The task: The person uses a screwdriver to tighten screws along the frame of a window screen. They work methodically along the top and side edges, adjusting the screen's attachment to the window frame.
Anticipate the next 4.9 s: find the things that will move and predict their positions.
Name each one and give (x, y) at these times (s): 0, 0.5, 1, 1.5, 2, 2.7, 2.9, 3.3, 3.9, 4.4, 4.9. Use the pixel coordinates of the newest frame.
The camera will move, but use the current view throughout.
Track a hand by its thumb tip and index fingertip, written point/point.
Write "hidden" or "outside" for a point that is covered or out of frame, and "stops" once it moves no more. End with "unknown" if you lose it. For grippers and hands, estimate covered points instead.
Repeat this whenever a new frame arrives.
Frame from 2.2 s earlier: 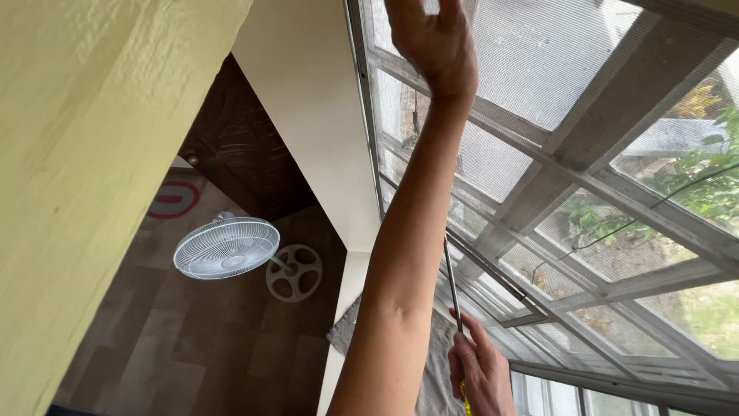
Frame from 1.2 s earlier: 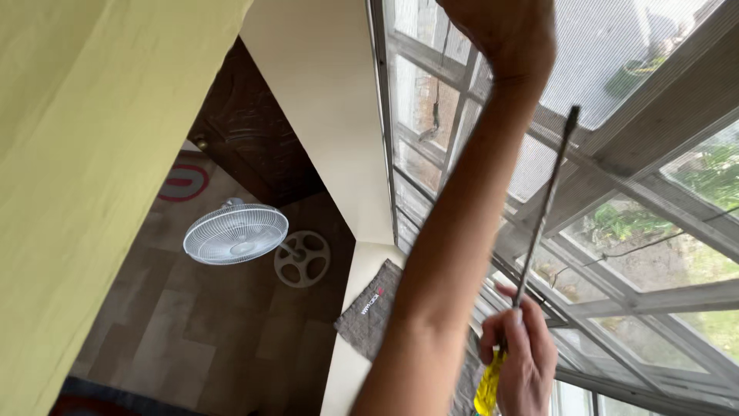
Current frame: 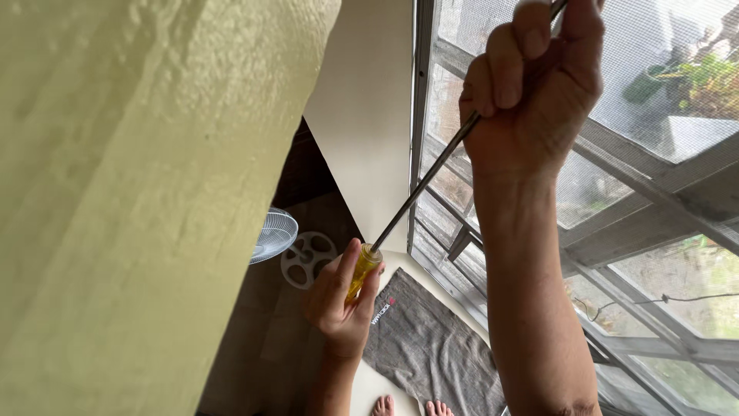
yellow-handled screwdriver: (445, 158) (495, 175) (494, 173) (494, 157) (475, 139) (474, 150) (474, 152) (481, 144) (432, 132) (448, 140) (458, 141)
left hand: (378, 262)/(353, 241) (437, 132)/(442, 97) outside (540, 7)/outside (468, 167)/(464, 154) (469, 166)/(469, 152) (470, 169)/(469, 151) (464, 179)/(470, 167) (429, 152)/(430, 135) (446, 155)/(447, 137) (460, 155)/(461, 136)
right hand: (593, 2)/(564, 23) (591, 55)/(569, 30) (565, 50)/(534, 45) (570, 27)/(539, 25) (567, 11)/outside (596, 1)/outside (597, 3)/outside (588, 31)/outside outside (543, 0)/outside outside

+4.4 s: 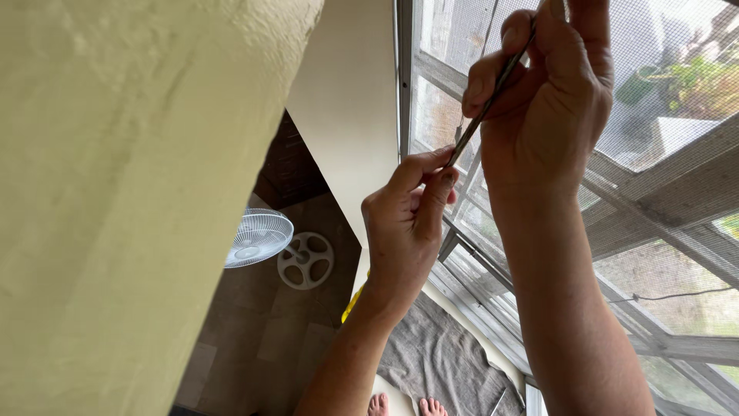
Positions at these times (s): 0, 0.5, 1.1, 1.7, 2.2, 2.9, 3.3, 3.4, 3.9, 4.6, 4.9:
yellow-handled screwdriver: (455, 156) (470, 159) (465, 156) (480, 241) (504, 260) (513, 158) (530, 145) (529, 150) (532, 145) (469, 258) (449, 357)
left hand: (452, 171)/(454, 152) (467, 171)/(469, 151) (461, 173)/(465, 148) (462, 93)/(477, 57) outside (550, 20)/outside (554, 40)/outside (556, 46)/outside (546, 67)/(604, 16) (465, 241)/(468, 248) (460, 309)/(462, 312)
right hand: (554, 15)/outside (570, 7)/outside outside (512, 182)/(482, 176) (532, 216)/(508, 192) (563, 107)/(541, 87) (575, 96)/(559, 70) (575, 99)/(561, 74) (579, 102)/(571, 70) (455, 254)/(448, 244) (431, 366)/(431, 368)

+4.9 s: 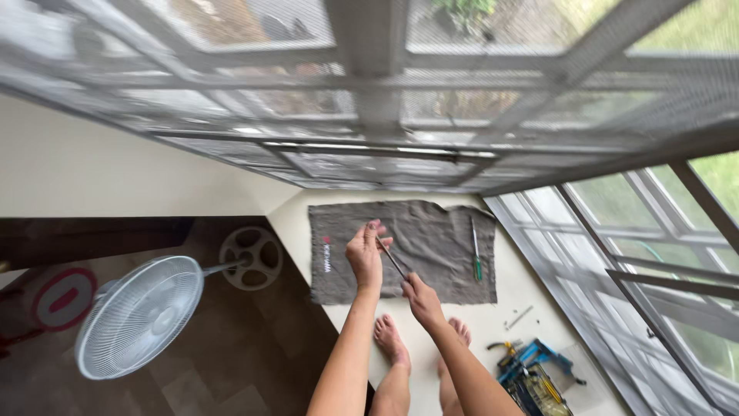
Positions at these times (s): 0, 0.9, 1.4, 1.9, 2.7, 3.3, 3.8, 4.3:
yellow-handled screwdriver: (402, 272) (450, 274) (451, 280) hidden hidden hidden hidden hidden
green-handled screwdriver: (476, 250) (473, 260) (455, 268) (324, 295) (127, 228) (117, 139) (115, 114) (84, 103)
left hand: (372, 227)/(379, 225) (459, 261)/(450, 259) (429, 248)/(425, 252) (263, 259)/(255, 216) unknown
right hand: (402, 283)/(405, 283) (467, 274)/(474, 270) (454, 271)/(453, 271) (345, 315)/(327, 307) outside outside (27, 245)/outside (38, 249)/outside

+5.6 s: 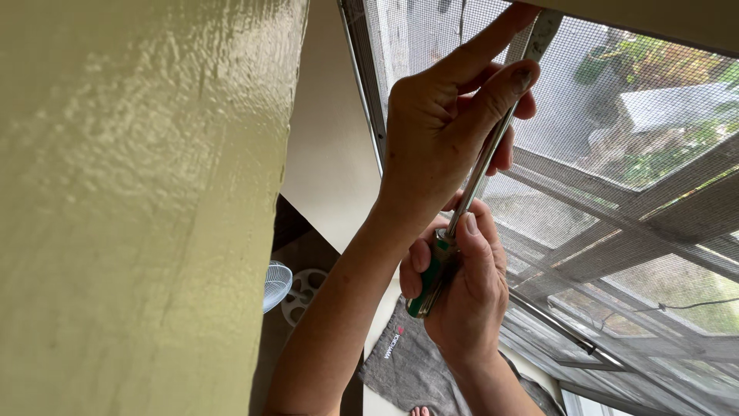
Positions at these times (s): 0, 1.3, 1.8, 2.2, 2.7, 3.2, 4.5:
green-handled screwdriver: (479, 171) (459, 192) (415, 211) (484, 196) (502, 201) (496, 200) (401, 207)
left hand: (520, 89)/(529, 20) (481, 117)/(489, 45) (438, 75)/(434, 7) (495, 43)/(489, 18) (508, 30)/(497, 18) (495, 34)/(487, 19) (392, 319)/(355, 274)
right hand: (472, 218)/(439, 199) (465, 209)/(429, 217) (421, 252)/(387, 233) (502, 276)/(488, 204) (535, 268)/(505, 196) (526, 269)/(503, 201) (420, 223)/(387, 198)

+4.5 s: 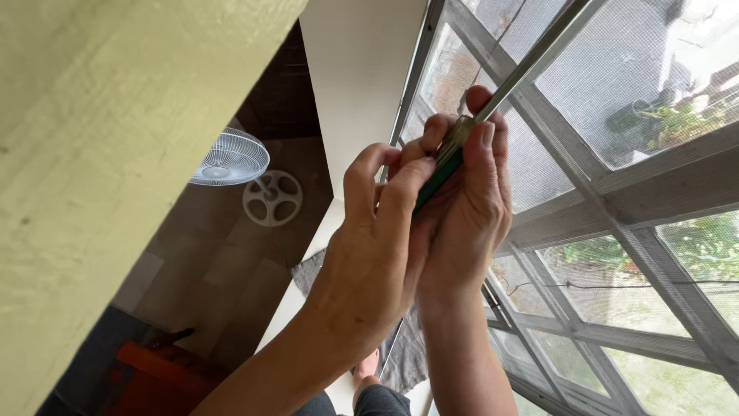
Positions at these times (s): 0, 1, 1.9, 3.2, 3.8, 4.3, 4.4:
green-handled screwdriver: (491, 106) (431, 134) (459, 86) (495, 82) (503, 81) (502, 84) (503, 89)
left hand: (430, 215)/(421, 153) (388, 192)/(379, 160) (428, 151)/(411, 111) (442, 160)/(431, 116) (433, 155)/(439, 125) (432, 157)/(438, 128) (434, 162)/(437, 128)
right hand: (495, 134)/(474, 99) (580, 46)/(544, 39) (599, 75)/(608, 30) outside/(575, 12) outside stops

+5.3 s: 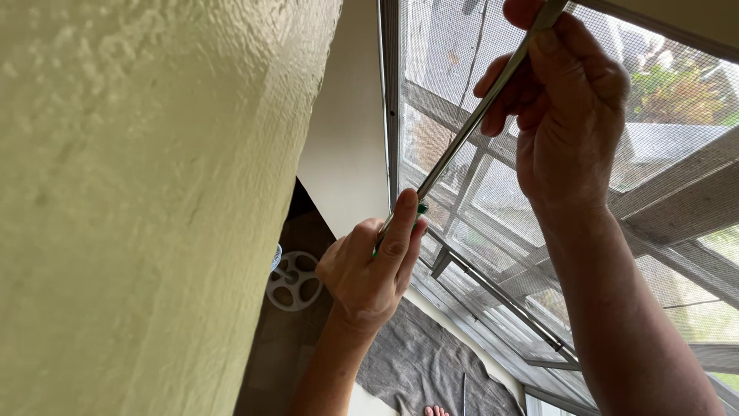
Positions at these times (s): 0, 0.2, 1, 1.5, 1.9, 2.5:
green-handled screwdriver: (460, 139) (467, 139) (470, 143) (473, 148) (484, 152) (482, 143)
left hand: (427, 218)/(412, 192) (432, 225)/(418, 201) (442, 235)/(424, 209) (454, 238)/(433, 210) (467, 243)/(447, 212) (459, 228)/(443, 198)
right hand: (563, 32)/(526, 19) (572, 27)/(535, 24) (571, 22)/(531, 11) (569, 20)/(528, 35) (570, 17)/(531, 60) (585, 17)/(533, 54)

